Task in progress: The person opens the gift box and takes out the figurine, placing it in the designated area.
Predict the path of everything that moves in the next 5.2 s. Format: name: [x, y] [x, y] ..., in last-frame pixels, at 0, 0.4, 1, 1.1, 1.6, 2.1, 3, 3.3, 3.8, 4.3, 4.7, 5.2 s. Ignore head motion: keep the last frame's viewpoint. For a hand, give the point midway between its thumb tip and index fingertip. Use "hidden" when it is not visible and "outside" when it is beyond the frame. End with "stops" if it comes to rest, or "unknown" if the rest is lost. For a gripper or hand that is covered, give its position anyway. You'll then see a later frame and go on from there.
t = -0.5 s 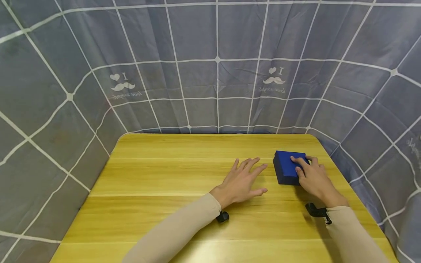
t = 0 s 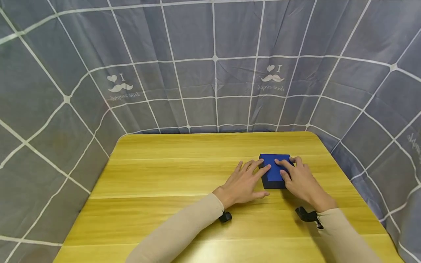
blue gift box lid: [276, 167] [267, 170] [257, 173] [256, 173] [248, 176] [239, 179] [227, 184] stops
dark blue gift box base: [276, 178] [266, 180] [257, 183] [256, 184] [248, 186] [238, 190] [228, 194] stops
left hand: [268, 179] [261, 180] [249, 182] [248, 182] [238, 186] [228, 190] [215, 195] [215, 195] [215, 195] [216, 193] [215, 188] [216, 188]
right hand: [277, 166] [266, 169] [255, 172] [254, 172] [245, 176] [237, 181] [227, 189] [227, 188] [228, 188] [230, 189] stops

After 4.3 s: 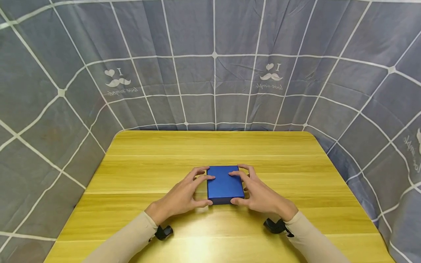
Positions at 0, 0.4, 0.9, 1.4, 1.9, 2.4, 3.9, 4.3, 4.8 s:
blue gift box lid: [224, 181] [224, 181] [225, 182] [225, 182] [225, 180] [225, 179] [224, 173] [221, 170] [211, 166]
left hand: [212, 190] [212, 186] [213, 186] [213, 186] [213, 186] [212, 185] [210, 179] [207, 175] [197, 168]
right hand: [227, 187] [228, 187] [229, 187] [229, 187] [229, 186] [229, 185] [231, 176] [231, 165] [222, 162]

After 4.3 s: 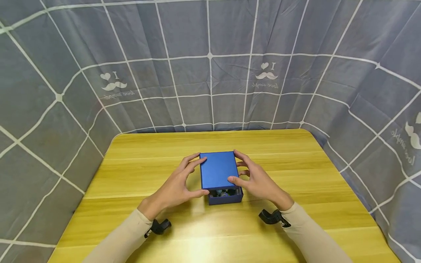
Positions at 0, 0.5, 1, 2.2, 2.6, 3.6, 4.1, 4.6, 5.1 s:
blue gift box lid: [219, 169] [209, 166] [193, 167] [167, 163] [166, 166] [168, 171] stops
left hand: [206, 175] [195, 169] [178, 162] [153, 162] [153, 166] [151, 183] [151, 182] [167, 177] [189, 177]
right hand: [229, 165] [220, 162] [205, 162] [179, 165] [176, 169] [172, 189] [172, 187] [188, 173] [208, 171]

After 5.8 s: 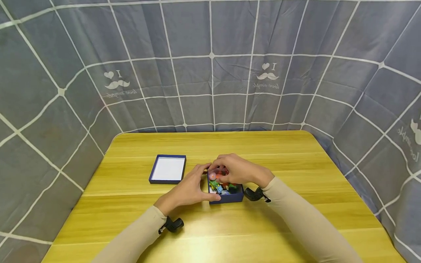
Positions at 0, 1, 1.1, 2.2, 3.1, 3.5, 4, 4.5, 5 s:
small pink figurine: [212, 176] [213, 176] [213, 176] [214, 176] [218, 172] [222, 170] [229, 165] [237, 160] [243, 158]
right hand: [210, 177] [208, 178] [208, 178] [210, 179] [214, 174] [218, 171] [224, 168] [232, 161] [239, 158]

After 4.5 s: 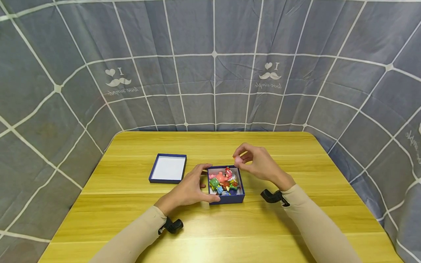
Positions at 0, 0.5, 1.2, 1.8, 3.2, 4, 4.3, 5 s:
small pink figurine: [238, 161] [245, 159] [248, 163] stops
right hand: [233, 161] [240, 158] [245, 163] [244, 162] [245, 159] [235, 164] [231, 167] [225, 175]

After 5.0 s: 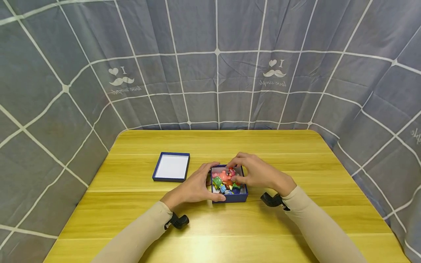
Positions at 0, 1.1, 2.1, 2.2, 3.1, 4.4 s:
small light blue figurine: [223, 189] [223, 189] [223, 187] [222, 186] [227, 169] [241, 164]
right hand: [228, 175] [220, 190] [219, 187] [219, 185] [224, 167] [237, 161]

